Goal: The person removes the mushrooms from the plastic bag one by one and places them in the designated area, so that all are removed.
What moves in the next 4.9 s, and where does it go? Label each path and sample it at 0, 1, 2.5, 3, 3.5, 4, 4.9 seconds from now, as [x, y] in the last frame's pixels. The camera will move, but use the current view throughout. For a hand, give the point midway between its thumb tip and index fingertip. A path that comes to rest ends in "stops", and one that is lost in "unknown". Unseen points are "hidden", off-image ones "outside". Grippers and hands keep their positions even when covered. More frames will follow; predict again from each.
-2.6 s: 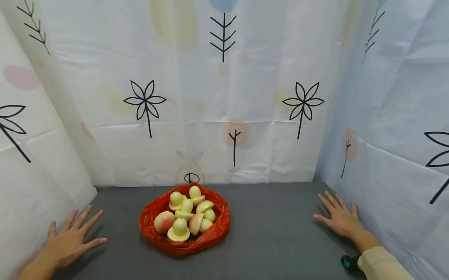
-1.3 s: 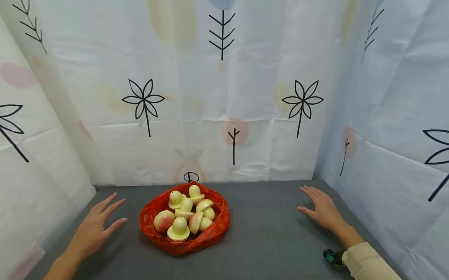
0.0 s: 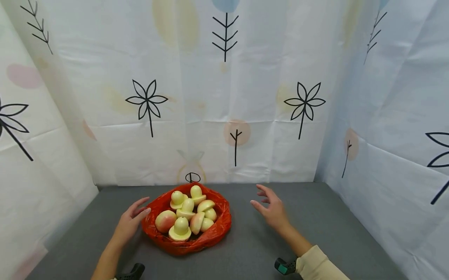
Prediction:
cream mushroom with pinkish cap: [201, 223] [201, 223] [200, 225] [200, 219] [206, 206] [215, 195] [228, 189]
left hand: [147, 204] [154, 217] [156, 221] stops
right hand: [253, 195] [212, 209] [196, 225] [197, 218] [204, 206] [213, 195] [227, 190]

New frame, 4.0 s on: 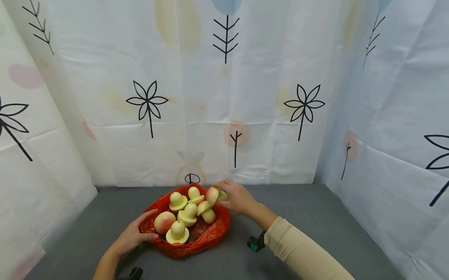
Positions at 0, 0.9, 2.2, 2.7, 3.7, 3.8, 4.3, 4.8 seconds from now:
cream mushroom with pinkish cap: [215, 196] [228, 190] [236, 189] [238, 188] [236, 192] stops
right hand: [213, 196] [227, 191] [236, 189] [237, 190] [236, 191] [236, 191] [235, 186] [224, 185]

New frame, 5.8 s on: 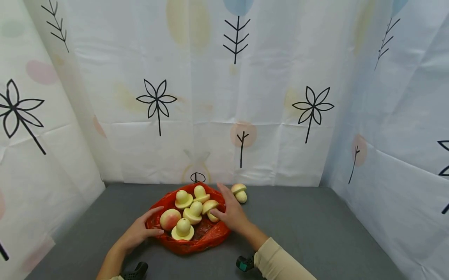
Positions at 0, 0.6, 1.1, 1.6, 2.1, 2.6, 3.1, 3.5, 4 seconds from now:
cream mushroom with pinkish cap: [211, 209] [211, 209] [212, 211] [212, 211] [215, 206] [223, 197] [235, 186] [243, 185] [250, 187]
right hand: [212, 199] [208, 211] [208, 212] [209, 212] [211, 207] [220, 197] [232, 186] [241, 186] [249, 188]

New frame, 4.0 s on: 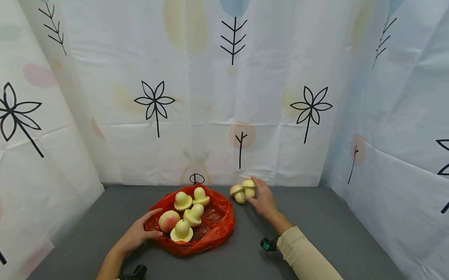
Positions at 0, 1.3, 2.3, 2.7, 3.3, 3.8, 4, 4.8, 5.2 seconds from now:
cream mushroom with pinkish cap: [249, 188] [255, 193] stops
right hand: [248, 189] [253, 193] [254, 193] [255, 189] [245, 186] [230, 192] [226, 195] [208, 206] [202, 211]

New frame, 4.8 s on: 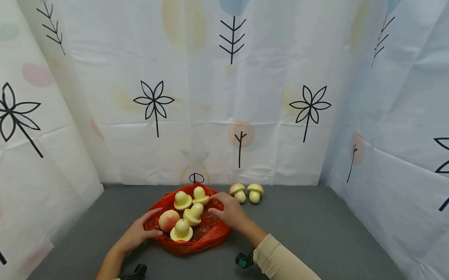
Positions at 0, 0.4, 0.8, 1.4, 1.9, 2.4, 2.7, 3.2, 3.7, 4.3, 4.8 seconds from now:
cream mushroom with pinkish cap: [193, 214] [193, 214] [193, 214] [193, 214] [193, 216] [193, 215] [194, 215] [196, 209] [204, 195] [222, 179] [240, 174]
right hand: [208, 206] [201, 210] [194, 214] [192, 216] [192, 217] [194, 215] [195, 215] [198, 210] [207, 196] [225, 181] [244, 177]

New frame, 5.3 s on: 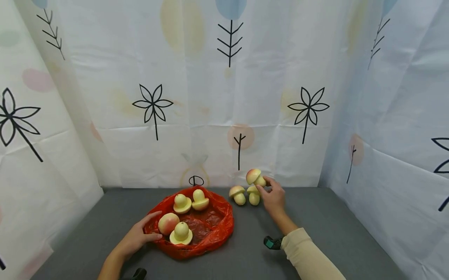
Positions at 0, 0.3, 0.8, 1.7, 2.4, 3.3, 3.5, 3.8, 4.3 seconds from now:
cream mushroom with pinkish cap: [256, 178] [263, 180] [274, 185] [275, 193] [272, 194] stops
right hand: [259, 182] [267, 184] [277, 190] [278, 198] [275, 197] [269, 186] [264, 185] [255, 189] [239, 196]

